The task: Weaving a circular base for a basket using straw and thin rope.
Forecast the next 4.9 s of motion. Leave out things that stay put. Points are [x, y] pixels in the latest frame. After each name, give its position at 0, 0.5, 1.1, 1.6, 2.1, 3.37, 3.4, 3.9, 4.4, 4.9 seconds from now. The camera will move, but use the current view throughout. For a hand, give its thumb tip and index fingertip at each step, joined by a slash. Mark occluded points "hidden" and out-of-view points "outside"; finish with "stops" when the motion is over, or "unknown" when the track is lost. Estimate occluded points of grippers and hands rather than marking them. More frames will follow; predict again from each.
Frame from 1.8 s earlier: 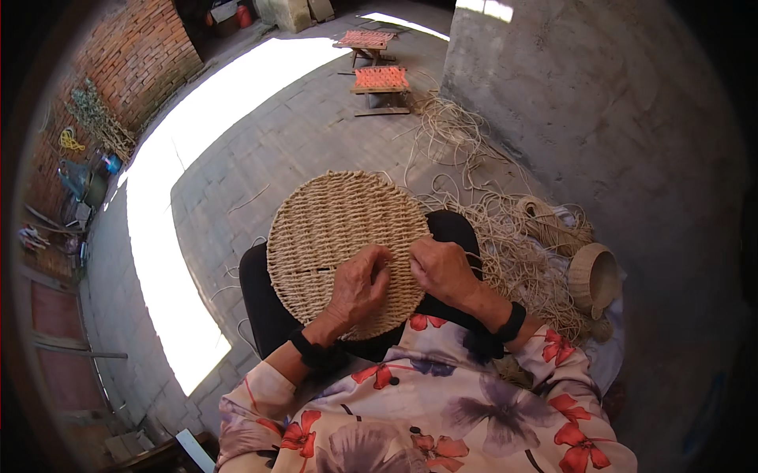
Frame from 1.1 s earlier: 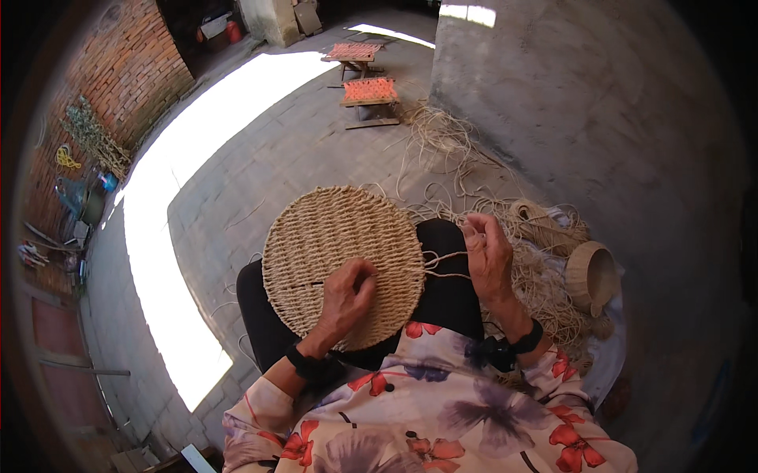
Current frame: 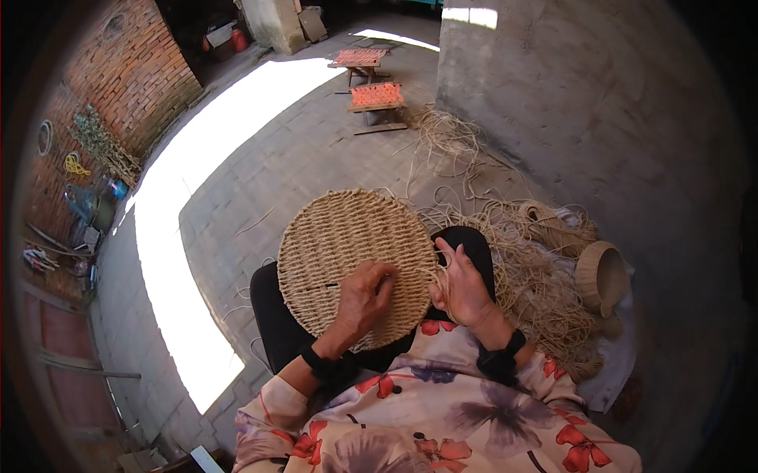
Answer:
thin straw weaving rope: [441, 276] [440, 277] [444, 273] [443, 274] [442, 274] [398, 276] [398, 276] [447, 272] stops
left hand: [389, 278]/[392, 272] [391, 284]/[396, 278] [394, 279]/[396, 276] [390, 277]/[390, 275] [395, 279]/[392, 272] [363, 287]/[365, 282] [364, 287]/[366, 283] [367, 287]/[367, 282] [368, 286]/[368, 282] [366, 281]/[366, 276]
right hand: [462, 244]/[434, 242] [455, 250]/[428, 252] [454, 242]/[419, 250] [456, 242]/[419, 251] [453, 244]/[419, 255] [403, 282]/[404, 279] [403, 282]/[404, 279] [390, 278]/[390, 275] [389, 279]/[381, 272] [379, 277]/[381, 265]

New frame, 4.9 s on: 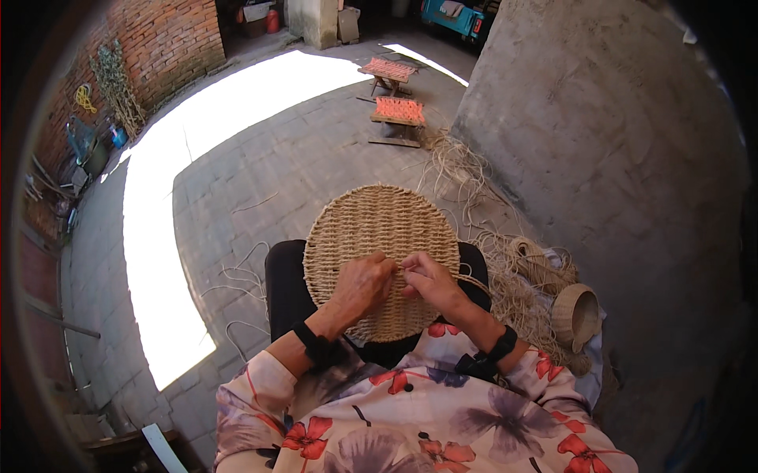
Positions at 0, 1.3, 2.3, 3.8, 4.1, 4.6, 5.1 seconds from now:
thin straw weaving rope: [464, 278] [265, 279] [290, 291] [455, 278] [456, 274] stops
left hand: [390, 275]/[389, 271] [138, 274]/[137, 270] [380, 286]/[376, 283] [350, 284]/[344, 281] [332, 277]/[325, 279] [337, 271]/[329, 272] [337, 271]/[329, 272]
right hand: [404, 273]/[404, 263] [486, 270]/[488, 264] [467, 283]/[472, 275] [460, 281]/[464, 278] stops

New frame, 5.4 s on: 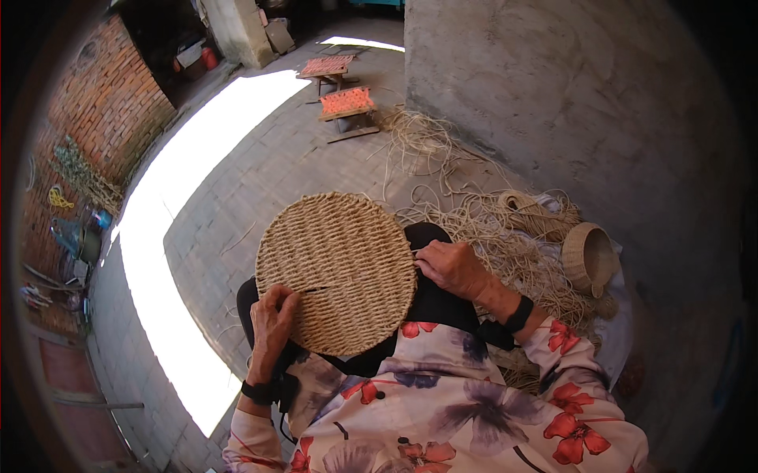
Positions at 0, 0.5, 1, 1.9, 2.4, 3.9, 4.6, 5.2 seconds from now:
thin straw weaving rope: [417, 260] [417, 259] [417, 265] [416, 261] [413, 263] [448, 263] [413, 335] [365, 355]
left hand: [294, 296]/[290, 298] [296, 298]/[291, 299] [290, 298]/[287, 301] [291, 298]/[288, 300] [286, 297]/[282, 301] [229, 307]/[240, 310] [396, 358]/[395, 366] [338, 305]/[339, 298]
right hand: [420, 264]/[424, 260] [420, 264]/[423, 260] [423, 271]/[422, 263] [416, 263]/[426, 257] [409, 269]/[422, 268] [505, 252]/[506, 255] [371, 222]/[351, 231] [349, 316]/[352, 309]

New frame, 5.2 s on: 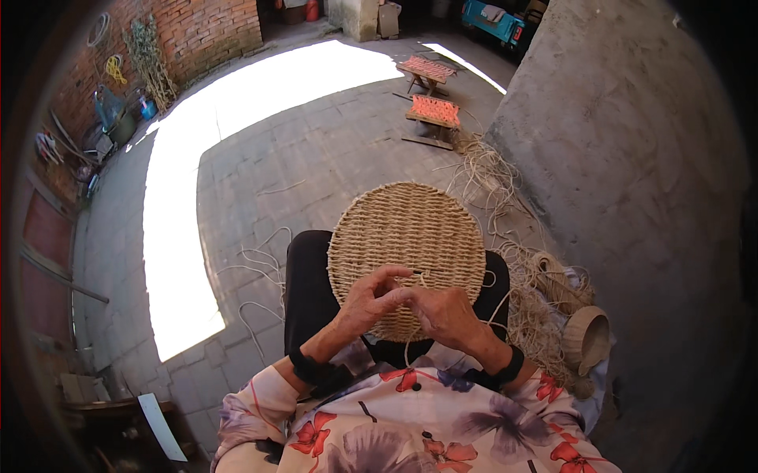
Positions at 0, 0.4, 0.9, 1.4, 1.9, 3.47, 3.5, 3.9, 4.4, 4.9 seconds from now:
thin straw weaving rope: [410, 345] [410, 340] [427, 333] [430, 332] [423, 337] [414, 326] [415, 326] [416, 312] [363, 276] [380, 276]
left hand: [408, 290]/[406, 284] [390, 287]/[390, 283] [386, 280]/[387, 274] [394, 284]/[401, 273] [383, 271]/[382, 264] [383, 276]/[384, 269] [383, 276]/[385, 269] [368, 259]/[367, 254] [339, 272]/[336, 269] [338, 269]/[338, 238]
right hand: [409, 303]/[414, 299] [417, 293]/[418, 290] [426, 277]/[431, 275] [423, 276]/[427, 270] [406, 275]/[413, 272] [408, 281]/[398, 272] [408, 281]/[398, 272] [429, 272]/[427, 248] [376, 277]/[378, 274] [393, 277]/[396, 275]

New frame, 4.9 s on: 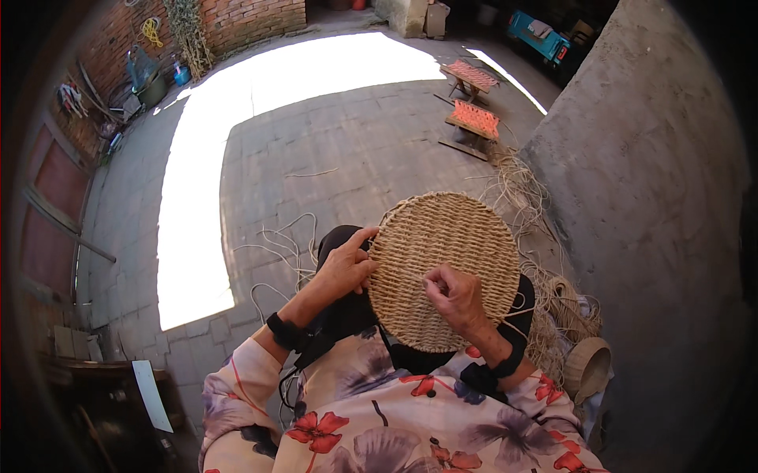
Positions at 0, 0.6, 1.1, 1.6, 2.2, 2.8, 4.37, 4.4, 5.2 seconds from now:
thin straw weaving rope: [415, 280] [409, 279] [404, 276] [412, 279] [407, 277] [395, 272] [306, 259] [313, 262] [318, 248]
left hand: [373, 267]/[376, 235] [385, 271]/[386, 238] [384, 271]/[386, 242] [387, 271]/[386, 242] [390, 253]/[389, 239] [383, 247]/[385, 241] [157, 218]/[158, 218] [154, 223]/[151, 223] [248, 225]/[243, 206]
right hand: [427, 283]/[431, 282] [424, 279]/[430, 284] [414, 286]/[414, 281] [426, 285]/[428, 280] [415, 282]/[418, 280] [402, 279]/[405, 275] [537, 252]/[535, 249] [538, 255]/[536, 253] [517, 261]/[513, 262]

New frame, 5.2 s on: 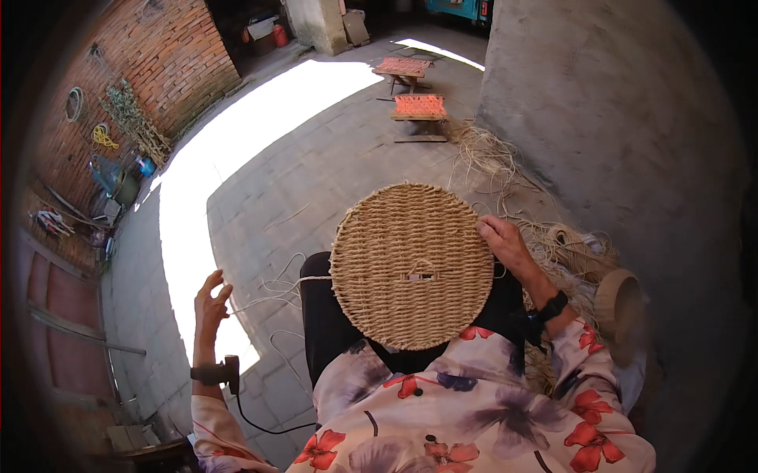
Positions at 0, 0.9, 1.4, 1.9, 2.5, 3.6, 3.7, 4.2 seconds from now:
thin straw weaving rope: [296, 284] [289, 299] [355, 340] [342, 344] [349, 339] [381, 297] [392, 312] [370, 341]
left hand: [228, 287]/[220, 272] [253, 307]/[259, 310] [343, 307]/[342, 293] [343, 281]/[333, 252] [364, 279]/[334, 249] [341, 280]/[334, 255] [341, 273]/[339, 252] [332, 259]/[344, 249]
right hand: [478, 226]/[477, 228] [461, 229]/[468, 224] [390, 284]/[379, 276] [388, 291]/[373, 278] [386, 289]/[372, 281] [399, 300]/[400, 273] [378, 304]/[378, 279] [388, 282]/[379, 276]

